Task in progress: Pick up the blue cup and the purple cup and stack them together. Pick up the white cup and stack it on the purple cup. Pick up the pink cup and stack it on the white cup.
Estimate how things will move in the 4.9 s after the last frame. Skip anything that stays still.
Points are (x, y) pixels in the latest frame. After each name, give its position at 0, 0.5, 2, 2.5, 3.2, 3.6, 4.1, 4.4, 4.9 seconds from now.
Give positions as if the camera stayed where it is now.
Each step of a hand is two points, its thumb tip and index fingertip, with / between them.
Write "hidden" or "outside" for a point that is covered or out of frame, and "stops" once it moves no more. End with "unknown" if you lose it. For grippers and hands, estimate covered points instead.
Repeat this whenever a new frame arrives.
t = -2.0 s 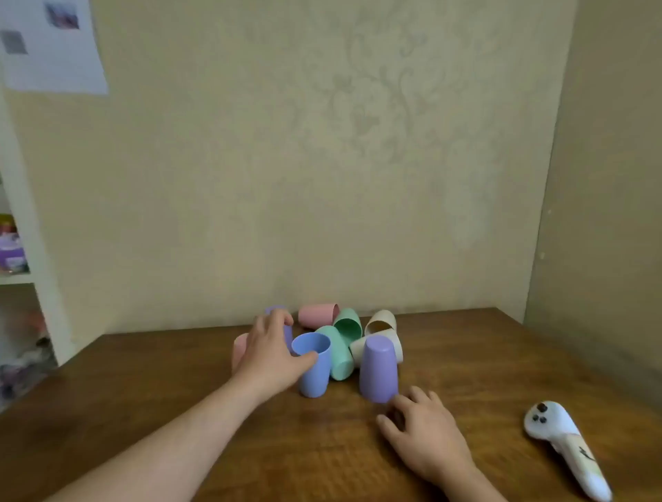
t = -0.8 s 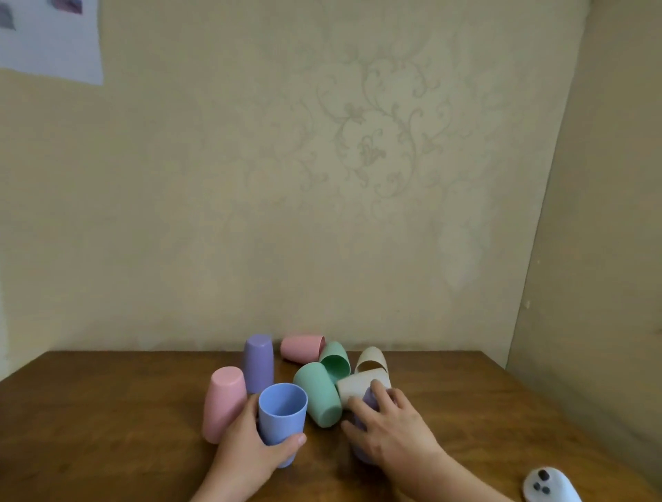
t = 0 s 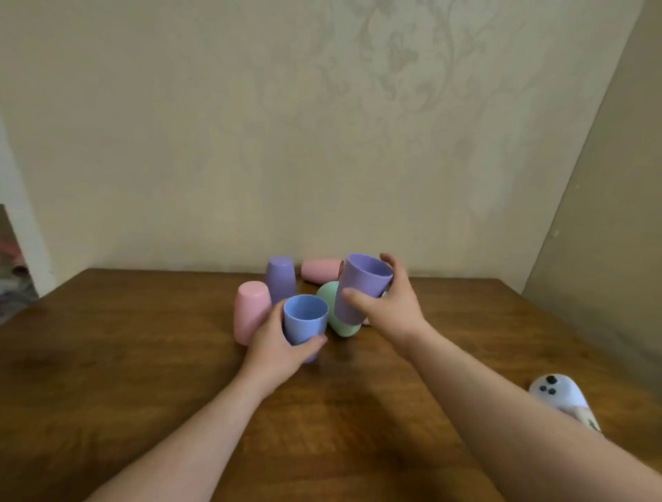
blue cup: (305, 324) (300, 337) (321, 340) (322, 344) (314, 335) (309, 347) stops
purple cup: (362, 287) (311, 300) (312, 296) (314, 300) (305, 310) (314, 309) stops
white cup: (367, 322) (367, 322) (416, 324) (397, 318) (321, 278) stops
pink cup: (252, 312) (252, 312) (252, 312) (252, 312) (252, 312) (252, 312) (240, 290) (242, 321) (255, 328)
left hand: (325, 338)/(302, 303) (322, 343)/(303, 304) (338, 296)/(318, 279) (344, 316)/(315, 292) (330, 329)/(305, 289) (289, 371)/(306, 329) (242, 327)/(246, 326) (241, 339)/(255, 297) (261, 350)/(264, 294)
right hand: (342, 297)/(379, 256) (288, 324)/(314, 272) (408, 320)/(444, 306) (376, 306)/(401, 295) (295, 287)/(323, 260) (293, 324)/(315, 299) (296, 326)/(324, 293) stops

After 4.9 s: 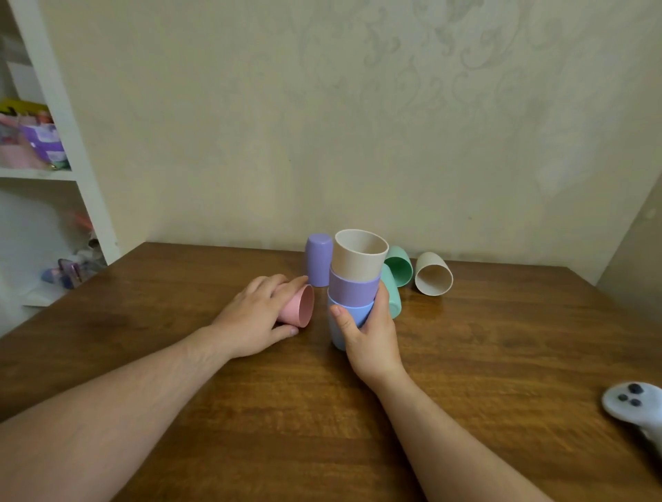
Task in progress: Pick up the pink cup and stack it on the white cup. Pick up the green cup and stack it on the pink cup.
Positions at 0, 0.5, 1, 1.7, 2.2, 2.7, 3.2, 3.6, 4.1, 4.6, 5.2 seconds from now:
blue cup: (346, 324) (346, 321) (346, 321) (349, 319) (351, 318) (307, 304) (307, 303) (321, 306) (324, 306) stops
purple cup: (353, 290) (351, 288) (351, 288) (356, 290) (361, 288) (304, 269) (298, 269) (311, 270) (334, 274) (336, 275) (342, 274)
white cup: (358, 260) (356, 257) (356, 257) (359, 268) (354, 261) (302, 247) (303, 249) (316, 250) (343, 258) (326, 247) (326, 250)
pink cup: (292, 305) (270, 289) (309, 161) (353, 230) (358, 228) (302, 217) (304, 217) (317, 219) (328, 219) (329, 220) (323, 231)
green cup: (391, 292) (391, 292) (391, 292) (391, 292) (391, 292) (391, 292) (367, 276) (375, 282) (376, 290) (402, 161) (331, 186)
left hand: (298, 327)/(302, 272) (290, 307)/(264, 274) (331, 160)/(302, 152) (373, 253)/(352, 230) (377, 255)/(345, 225) (333, 264)/(308, 247) (327, 267)/(303, 242) (343, 266)/(312, 243) (360, 232)/(318, 196) (354, 236)/(325, 212) (359, 249)/(327, 216)
right hand: (333, 304)/(363, 272) (325, 311)/(361, 274) (328, 311)/(353, 283) (327, 310)/(352, 280) (327, 307)/(356, 278) (354, 330)/(350, 287) (350, 283)/(375, 254) (362, 296)/(388, 276) (359, 309)/(395, 263) (387, 159)/(435, 143) (310, 215)/(345, 165)

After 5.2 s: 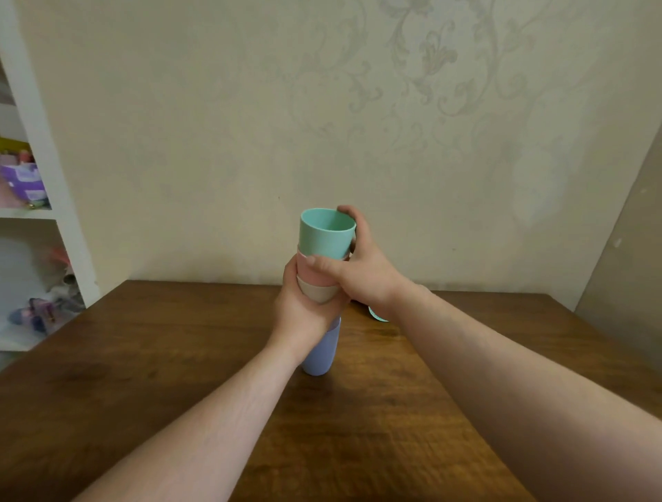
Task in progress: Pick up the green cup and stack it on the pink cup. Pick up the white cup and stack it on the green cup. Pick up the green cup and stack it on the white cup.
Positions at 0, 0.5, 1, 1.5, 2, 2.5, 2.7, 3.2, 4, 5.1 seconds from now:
blue cup: (322, 351) (346, 339) (349, 338) (351, 348) stops
purple cup: (335, 316) (342, 304) (344, 303) (346, 311) (354, 316) (353, 316) (354, 317) (353, 316) (346, 313) (355, 315)
white cup: (319, 292) (341, 285) (344, 285) (347, 292) (363, 295) (361, 294) (362, 295) (362, 295) (348, 294) (364, 294)
pink cup: (316, 274) (344, 262) (346, 261) (347, 268) (358, 268) (369, 275) (369, 274) (361, 272) (350, 269) (360, 264)
green cup: (326, 237) (350, 229) (354, 229) (356, 235) (363, 235) (358, 233) (358, 232) (352, 240) (355, 238) (364, 237)
white cup: (423, 309) (423, 309) (424, 310) (425, 333) (419, 333) (424, 308) (438, 187) (362, 200) (355, 204) (362, 203)
green cup: (379, 314) (379, 314) (379, 314) (379, 314) (379, 314) (379, 314) (379, 314) (379, 314) (392, 316) (402, 329)
left hand: (352, 290)/(319, 257) (368, 293)/(334, 259) (369, 293)/(334, 259) (374, 303)/(336, 267) (390, 251)/(329, 206) (377, 239)/(345, 226) (381, 239)/(345, 228) (377, 251)/(351, 233) (375, 312)/(347, 282) (385, 255)/(336, 210)
right hand: (304, 262)/(336, 210) (389, 282)/(407, 250) (414, 335)/(413, 306) (409, 325)/(431, 300) (400, 328)/(433, 305) (405, 291)/(443, 283) (426, 161)/(455, 162) (339, 215)/(362, 185) (401, 337)/(384, 293) (385, 337)/(409, 306)

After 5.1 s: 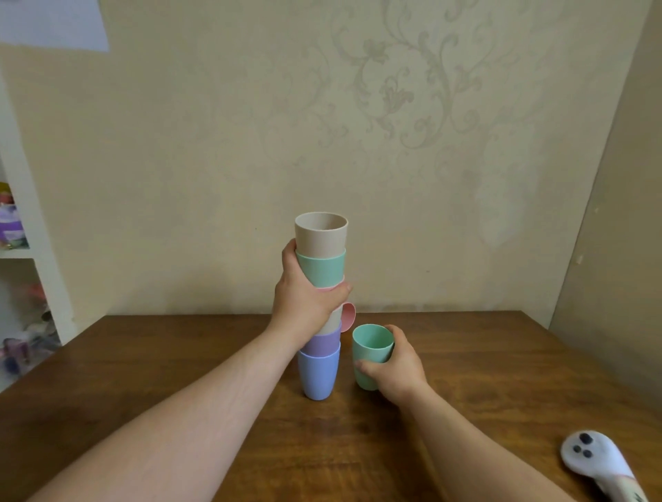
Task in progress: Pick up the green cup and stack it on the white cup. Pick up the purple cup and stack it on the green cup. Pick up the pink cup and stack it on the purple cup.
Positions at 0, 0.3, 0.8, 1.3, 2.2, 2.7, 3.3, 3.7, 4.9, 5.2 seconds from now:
blue cup: (319, 375) (318, 375) (316, 375) (318, 369) (333, 369) (333, 372) (333, 373) (333, 375) (304, 349) (305, 348)
purple cup: (323, 344) (322, 344) (322, 344) (319, 341) (336, 336) (337, 338) (337, 339) (337, 339) (300, 317) (302, 315)
white cup: (331, 322) (331, 323) (330, 324) (320, 323) (336, 316) (337, 317) (337, 319) (338, 317) (301, 297) (302, 295)
pink cup: (327, 293) (326, 294) (324, 297) (321, 298) (337, 294) (339, 294) (339, 296) (339, 293) (301, 274) (303, 273)
green cup: (322, 270) (322, 271) (318, 274) (320, 272) (337, 268) (340, 268) (340, 271) (339, 267) (300, 249) (303, 249)
white cup: (322, 237) (322, 237) (314, 247) (322, 244) (339, 240) (341, 239) (341, 244) (342, 238) (300, 221) (302, 220)
green cup: (371, 355) (399, 231) (321, 206) (323, 208) (339, 206) (342, 206) (346, 212) (348, 210) (297, 193) (300, 192)
purple cup: (280, 321) (280, 321) (280, 321) (280, 321) (264, 336) (258, 328) (328, 158) (338, 172) (290, 170) (291, 170)
pink cup: (346, 316) (346, 316) (346, 316) (346, 316) (346, 316) (346, 316) (346, 316) (346, 316) (346, 316) (315, 303)
left hand: (349, 283)/(303, 243) (346, 286)/(303, 242) (353, 286)/(311, 243) (339, 384)/(313, 345) (262, 333)/(265, 321) (284, 336)/(260, 312) (355, 176)/(328, 161) (359, 186)/(336, 176) (321, 326)/(295, 302) (321, 323)/(296, 297)
right hand: (357, 363)/(381, 330) (385, 212)/(420, 212) (296, 226)/(324, 195) (300, 346)/(321, 299) (318, 358)/(339, 314) (317, 361)/(339, 315) (315, 361)/(341, 314) (317, 361)/(340, 315) (321, 310)/(338, 282) (330, 337)/(338, 305)

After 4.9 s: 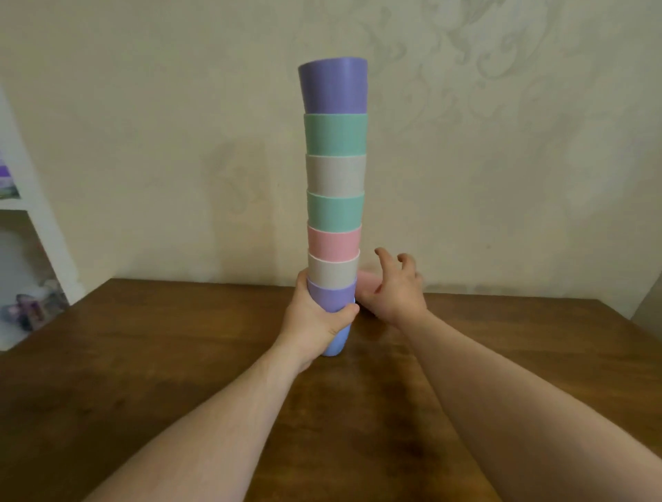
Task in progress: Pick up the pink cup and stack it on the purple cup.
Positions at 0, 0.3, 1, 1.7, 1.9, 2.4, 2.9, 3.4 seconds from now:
blue cup: (336, 337) (337, 336) (335, 394) (336, 482) (337, 469) (333, 472) (340, 429) (359, 329)
purple cup: (332, 297) (334, 295) (329, 344) (339, 419) (338, 402) (339, 406) (343, 372) (360, 294)
white cup: (333, 272) (335, 270) (329, 316) (340, 377) (338, 361) (342, 362) (344, 339) (361, 271)
pink cup: (334, 244) (337, 242) (331, 283) (344, 329) (341, 315) (345, 317) (347, 300) (364, 245)
green cup: (335, 212) (338, 211) (331, 247) (349, 281) (346, 269) (350, 268) (348, 259) (366, 214)
white cup: (336, 175) (339, 173) (331, 205) (369, 224) (364, 216) (369, 215) (351, 214) (368, 180)
green cup: (336, 135) (340, 133) (332, 160) (356, 149) (347, 142) (350, 137) (353, 160) (371, 142)
purple cup: (334, 87) (337, 87) (332, 88) outside (356, 5) (355, 11) (363, 79) (379, 93)
pink cup: (368, 286) (367, 294) (479, 405) hidden hidden hidden outside (397, 24)
left hand: (358, 310)/(326, 278) (359, 307)/(327, 271) (363, 364)/(320, 312) (434, 128)/(331, 57) (409, 120)/(347, 75) (429, 119)/(376, 52) (373, 426)/(345, 339) (370, 336)/(357, 294)
right hand: (356, 289)/(378, 255) (365, 321)/(376, 283) (416, 365)/(433, 311) outside/(622, 13) outside outside (310, 420)/(340, 341) (341, 319)/(362, 288)

